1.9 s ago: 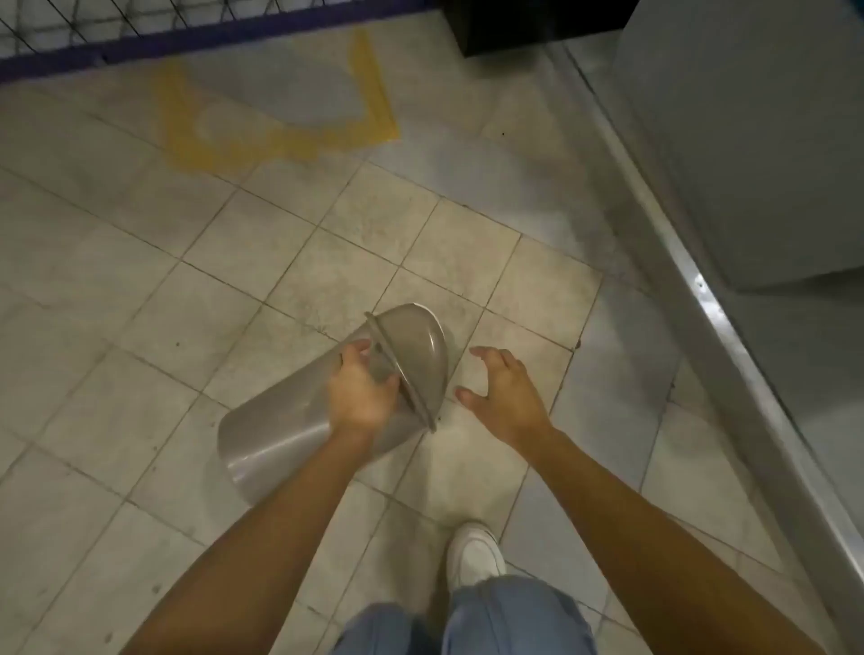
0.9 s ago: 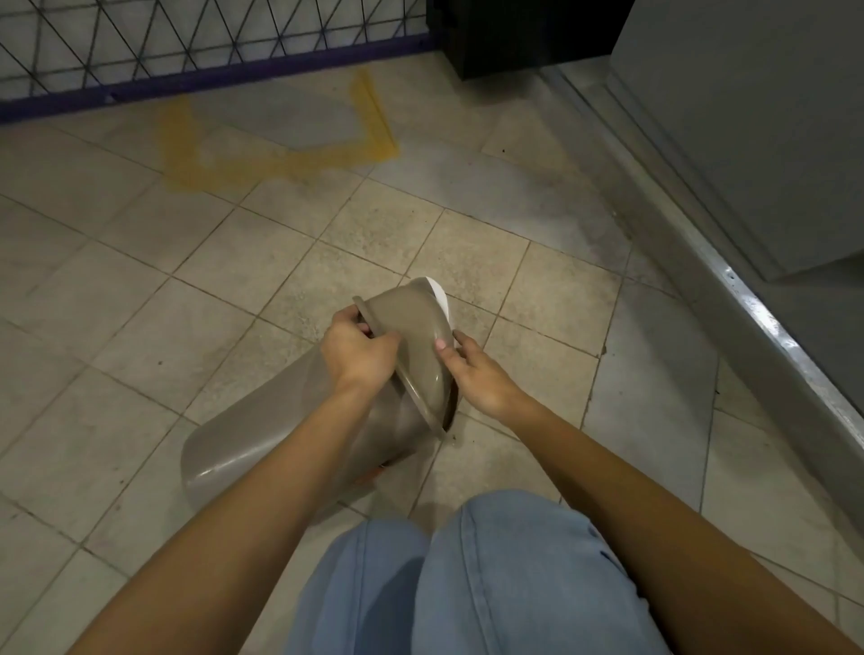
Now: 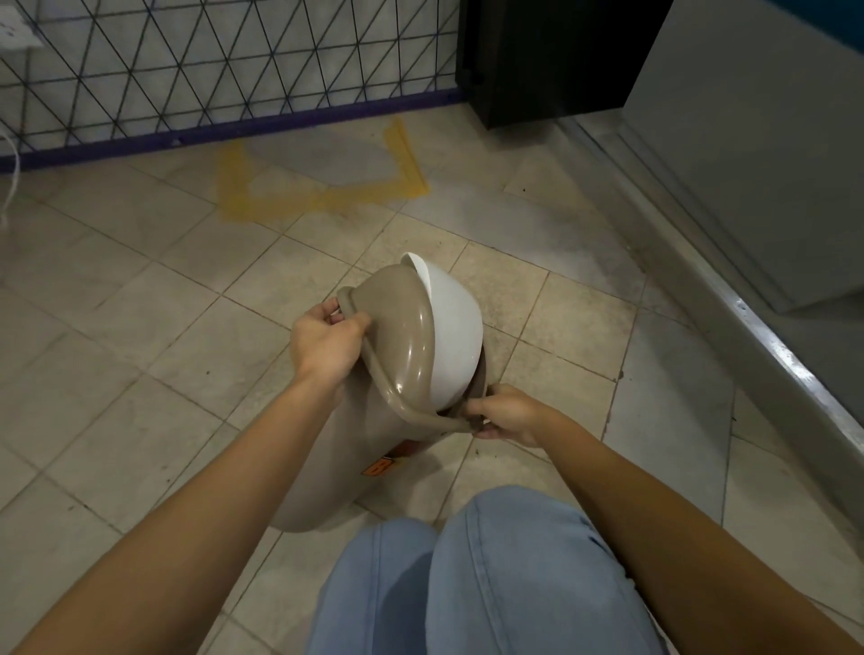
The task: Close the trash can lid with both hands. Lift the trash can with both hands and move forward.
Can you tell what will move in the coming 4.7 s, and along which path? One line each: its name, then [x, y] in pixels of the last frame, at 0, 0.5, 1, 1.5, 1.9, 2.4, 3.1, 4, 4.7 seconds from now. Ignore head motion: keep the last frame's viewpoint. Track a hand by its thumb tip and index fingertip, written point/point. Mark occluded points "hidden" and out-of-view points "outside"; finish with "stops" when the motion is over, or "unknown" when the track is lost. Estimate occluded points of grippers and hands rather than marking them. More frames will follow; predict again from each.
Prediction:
beige trash can with white swing lid: [385, 389] [403, 351] [397, 352] [387, 361] [384, 361] [381, 340] [368, 263] [343, 191] [338, 163]
left hand: [368, 317]/[363, 305] [339, 311]/[336, 292] [311, 327]/[314, 317] [296, 345]/[289, 324] [334, 400]/[287, 332] [357, 426]/[289, 311] [356, 333]/[287, 245] [332, 249]/[269, 177] [322, 203]/[278, 177]
right hand: [459, 411]/[465, 402] [475, 377]/[488, 367] [448, 388]/[484, 358] [433, 407]/[477, 350] [432, 424]/[456, 300] [426, 402]/[451, 277] [407, 309]/[433, 204] [380, 231]/[398, 143] [371, 197]/[392, 147]

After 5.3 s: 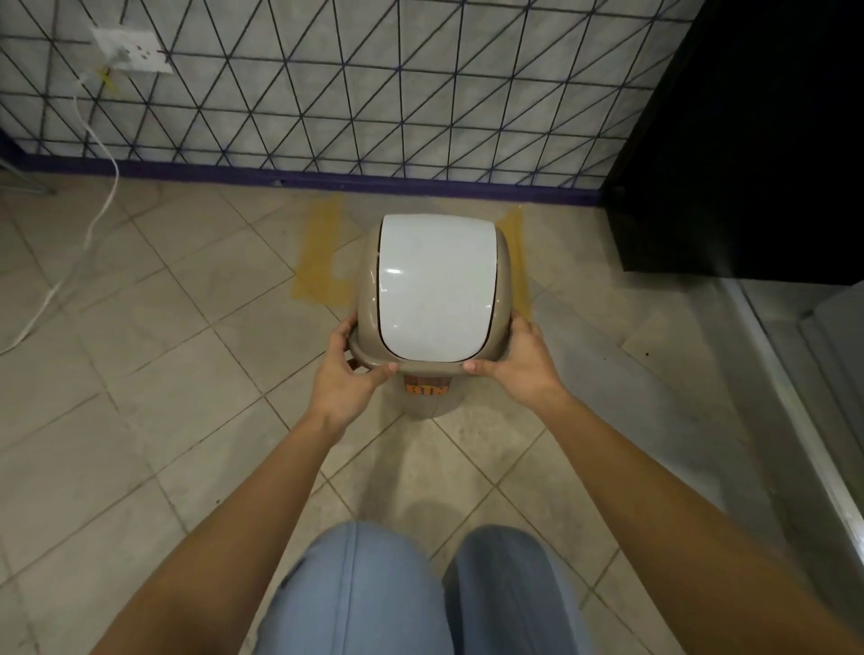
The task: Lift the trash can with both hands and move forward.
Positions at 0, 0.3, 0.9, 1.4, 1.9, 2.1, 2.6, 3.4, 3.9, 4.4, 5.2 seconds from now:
beige trash can with white swing lid: [432, 312] [419, 274] [418, 226] [422, 201] [420, 173] [415, 161] [410, 133] [417, 120] stops
left hand: [397, 363]/[355, 311] [386, 321]/[348, 276] [388, 266]/[355, 225] [391, 242]/[363, 187] [390, 211]/[365, 160] [386, 198]/[362, 147] [379, 166]/[361, 120] [384, 143]/[363, 121] [384, 143]/[364, 119] [392, 147]/[369, 108] [395, 146]/[376, 96]
right hand: [459, 367]/[499, 306] [446, 323]/[484, 267] [447, 267]/[482, 212] [447, 244]/[486, 175] [444, 213]/[479, 146] [438, 200]/[474, 134] [434, 173]/[465, 112] [440, 149]/[465, 122] [441, 150]/[464, 122] [441, 149]/[473, 107] [437, 153]/[472, 102]

